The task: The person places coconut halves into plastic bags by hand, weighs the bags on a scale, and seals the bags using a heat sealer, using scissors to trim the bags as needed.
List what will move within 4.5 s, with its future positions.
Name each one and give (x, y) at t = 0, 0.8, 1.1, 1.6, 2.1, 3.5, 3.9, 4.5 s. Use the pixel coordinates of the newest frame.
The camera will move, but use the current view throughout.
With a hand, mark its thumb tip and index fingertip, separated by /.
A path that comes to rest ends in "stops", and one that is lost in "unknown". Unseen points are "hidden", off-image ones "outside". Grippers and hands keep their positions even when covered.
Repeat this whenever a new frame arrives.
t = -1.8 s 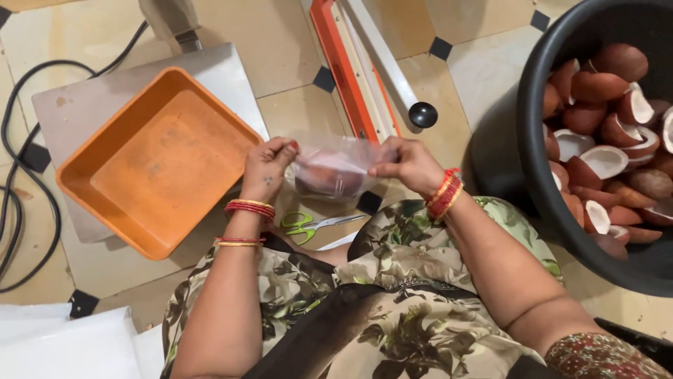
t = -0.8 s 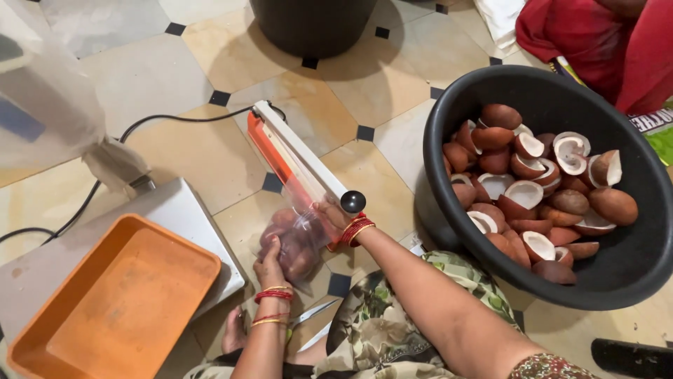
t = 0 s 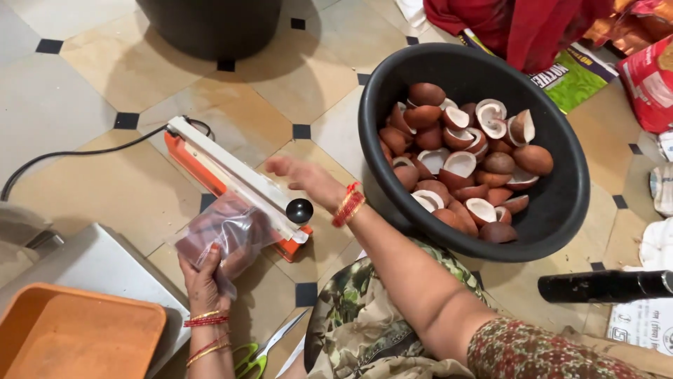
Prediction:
clear plastic bag of coconut halves: (226, 236) (224, 232) (222, 233) (226, 236) (232, 238) (155, 294) (185, 300) (230, 301)
orange and white heat sealer: (237, 184) (236, 189) (235, 188) (235, 190) (235, 193) (189, 216) stops
green-handled scissors: (263, 352) (263, 352) (263, 352) (263, 352) (263, 352) (248, 253) (269, 249) (325, 193)
left hand: (216, 251)/(190, 236) (209, 251)/(187, 235) (205, 252)/(194, 238) (214, 253)/(202, 241) (225, 249)/(212, 232) (152, 336)/(134, 296) (176, 344)/(147, 289) (247, 326)/(246, 311)
right hand: (286, 171)/(278, 162) (271, 206)/(285, 188) (271, 206)/(284, 190) (270, 207)/(284, 191) (266, 202)/(272, 181) (234, 280)/(234, 263) (240, 270)/(238, 257) (276, 230)/(284, 212)

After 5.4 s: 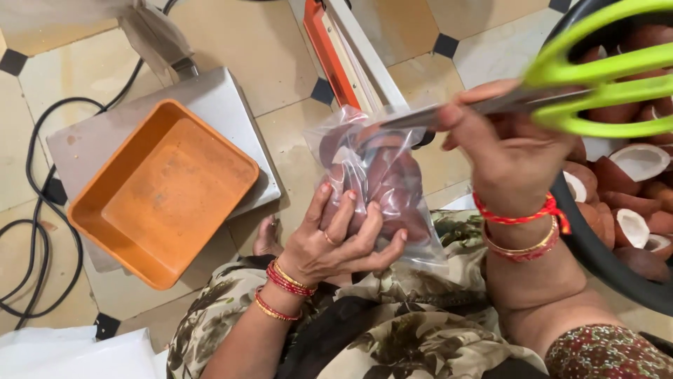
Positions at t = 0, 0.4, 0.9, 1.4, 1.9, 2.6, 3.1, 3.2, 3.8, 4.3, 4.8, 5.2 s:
clear plastic bag of coconut halves: (373, 187) (387, 197) (416, 188) (386, 190) outside outside hidden hidden hidden hidden hidden hidden
green-handled scissors: (531, 97) (583, 24) (569, 59) (616, 40) (587, 36) (342, 129) (328, 172) (326, 174) (331, 168) (305, 179) stops
left hand: (364, 210)/(402, 225) (372, 262)/(400, 283) (370, 212)/(394, 277) (364, 215)/(384, 277) outside (134, 317)/(88, 328) (135, 342)/(137, 338) (127, 349)/(126, 345) (153, 330)/(147, 333) (254, 297)/(247, 283) (319, 276)/(286, 280) (317, 289)/(307, 297)
right hand: (445, 111)/(455, 101) (550, 9)/outside (536, 42)/(497, 1) (603, 12)/outside (589, 15)/(560, 2) (337, 155)/(337, 166) (340, 176)/(346, 173) (338, 178)/(343, 171) (341, 184)/(343, 174) (291, 260)/(272, 215) (349, 232)/(342, 220) (350, 241)/(341, 236)

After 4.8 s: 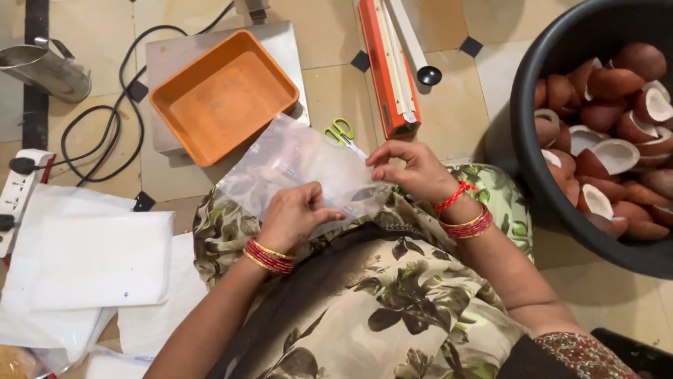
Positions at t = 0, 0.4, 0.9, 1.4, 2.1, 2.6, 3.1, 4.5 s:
empty clear plastic bag: (300, 174) (399, 182) (404, 182) (386, 171) (416, 188) (418, 190) (426, 183) (420, 197)
left hand: (341, 214)/(312, 213) (338, 217)/(328, 223) (316, 251)/(325, 240) (306, 238)/(310, 223) (314, 237)/(316, 226) (315, 236)/(316, 225) (311, 230)/(317, 210) (286, 228)/(308, 196)
right hand: (374, 178)/(370, 168) (373, 192)/(366, 188) (554, 136)/(542, 120) (541, 158)/(557, 149) (510, 149)/(529, 139) (525, 145)/(523, 144) (564, 120)/(565, 119) (523, 152)/(505, 133)

